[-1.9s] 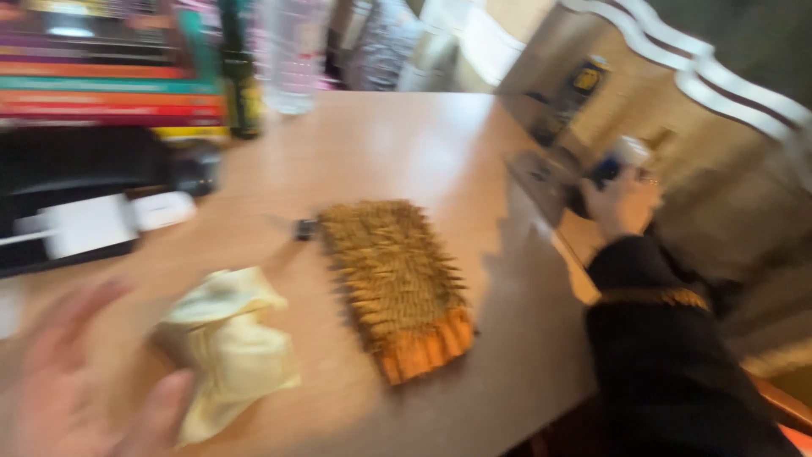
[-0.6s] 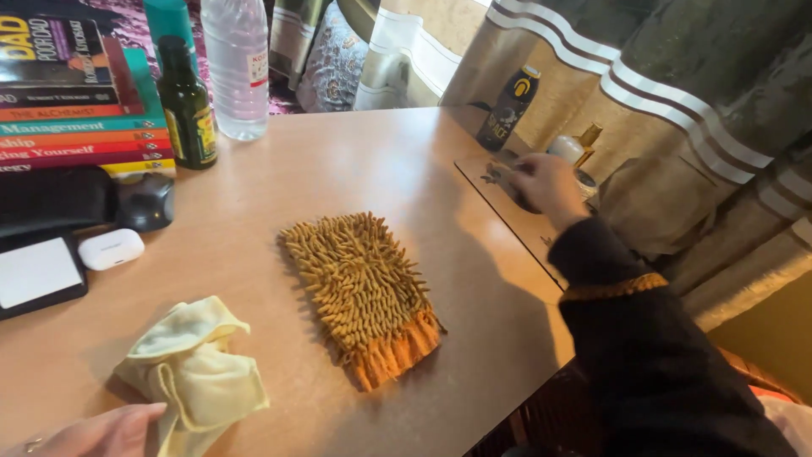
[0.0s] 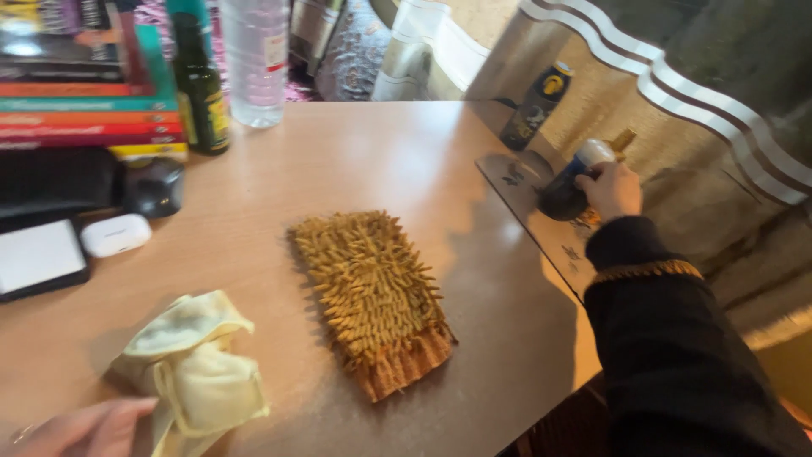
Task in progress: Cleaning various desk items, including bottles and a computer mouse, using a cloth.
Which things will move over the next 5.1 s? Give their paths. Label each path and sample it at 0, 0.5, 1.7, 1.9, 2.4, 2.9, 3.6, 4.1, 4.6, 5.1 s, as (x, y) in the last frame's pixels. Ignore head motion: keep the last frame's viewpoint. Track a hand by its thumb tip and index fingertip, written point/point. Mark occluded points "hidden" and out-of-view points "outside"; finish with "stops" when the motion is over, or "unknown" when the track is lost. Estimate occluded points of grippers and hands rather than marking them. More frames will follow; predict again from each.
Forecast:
black computer mouse: (154, 187) (154, 187) (132, 244) (31, 336) (25, 319) (120, 361) (104, 360) (140, 350) outside outside
pale yellow cloth: (197, 368) (197, 368) (197, 368) (197, 368) (184, 298) (110, 351) (71, 351) (91, 342) outside outside
left hand: (129, 410)/(155, 401) (128, 404)/(130, 415) (33, 338)/(102, 301) outside/(44, 290) outside/(24, 289) (59, 314)/(167, 314) (39, 312)/(144, 314) (72, 309)/(156, 306) outside/(45, 263) outside/(56, 307)
right hand: (581, 174)/(588, 169) (366, 147)/(359, 116) (146, 286)/(179, 238) (37, 401)/(108, 354) (151, 311)/(182, 259) (67, 317)/(44, 283) (57, 339)/(25, 301) (76, 331)/(31, 304) outside outside

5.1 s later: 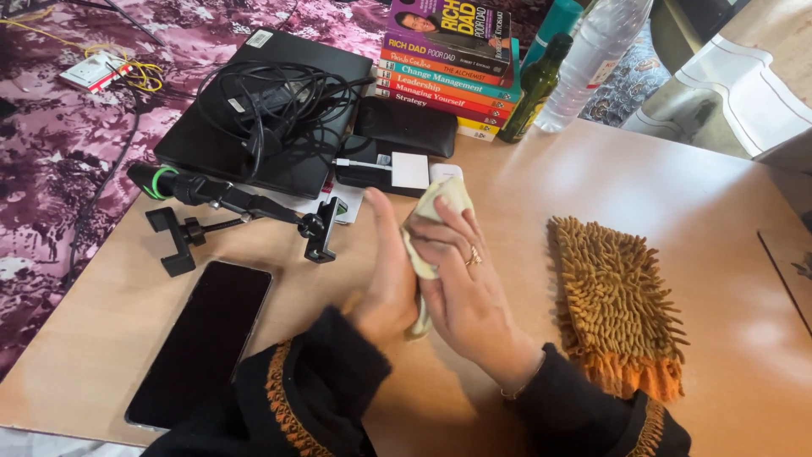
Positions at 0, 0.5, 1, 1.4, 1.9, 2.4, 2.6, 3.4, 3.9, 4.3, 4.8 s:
black computer mouse: (426, 220) (428, 225) (415, 220) (451, 246) (451, 259) (415, 221) (406, 210) (422, 260) (432, 290) (413, 238) (414, 221)
pale yellow cloth: (434, 235) (457, 247) (440, 242) (486, 240) (471, 237) (451, 248) (433, 242) (443, 248) (450, 242) (450, 233) (416, 266)
left hand: (370, 181)/(477, 212) (408, 175)/(455, 186) (387, 175)/(419, 162) (429, 193)/(452, 174) (432, 214)/(462, 185) (391, 190)/(425, 189) (373, 186)/(402, 177) (425, 212)/(445, 224) (438, 204)/(460, 211) (398, 184)/(442, 205) (399, 180)/(440, 202)
right hand: (419, 268)/(413, 247) (467, 253)/(451, 237) (448, 254)/(437, 209) (485, 226)/(469, 185) (474, 238)/(453, 214) (456, 260)/(457, 214) (438, 272)/(430, 230) (446, 257)/(419, 235) (462, 250)/(458, 208) (468, 271)/(432, 226) (414, 289)/(394, 269)

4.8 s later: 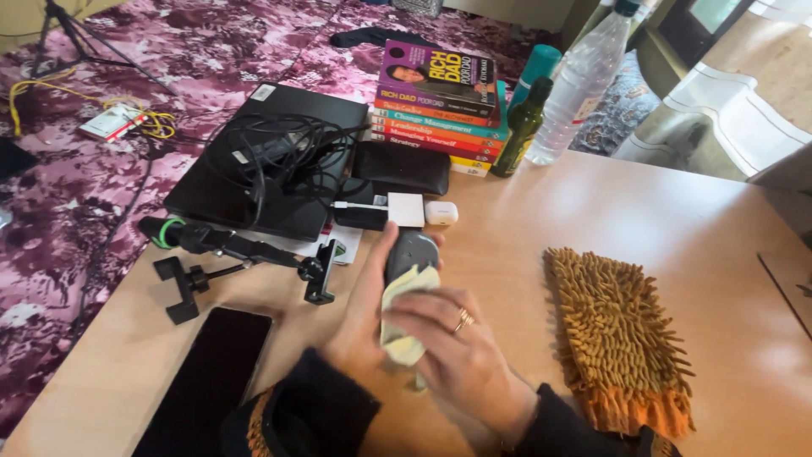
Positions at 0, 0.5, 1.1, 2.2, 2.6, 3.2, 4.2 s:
black computer mouse: (411, 260) (401, 261) (397, 261) (391, 256) (399, 272) (389, 264) (415, 291)
pale yellow cloth: (407, 311) (400, 316) (398, 325) (394, 314) (425, 289) (416, 295) (437, 273)
left hand: (395, 222)/(436, 241) (383, 219)/(425, 243) (381, 215)/(426, 238) (378, 217)/(417, 236) (392, 225)/(423, 242) (376, 221)/(420, 234) (411, 235)/(436, 246)
right hand: (409, 330)/(390, 311) (396, 333)/(386, 314) (383, 349)/(381, 334) (411, 324)/(380, 308) (449, 308)/(418, 267) (436, 307)/(409, 276) (456, 288)/(426, 257)

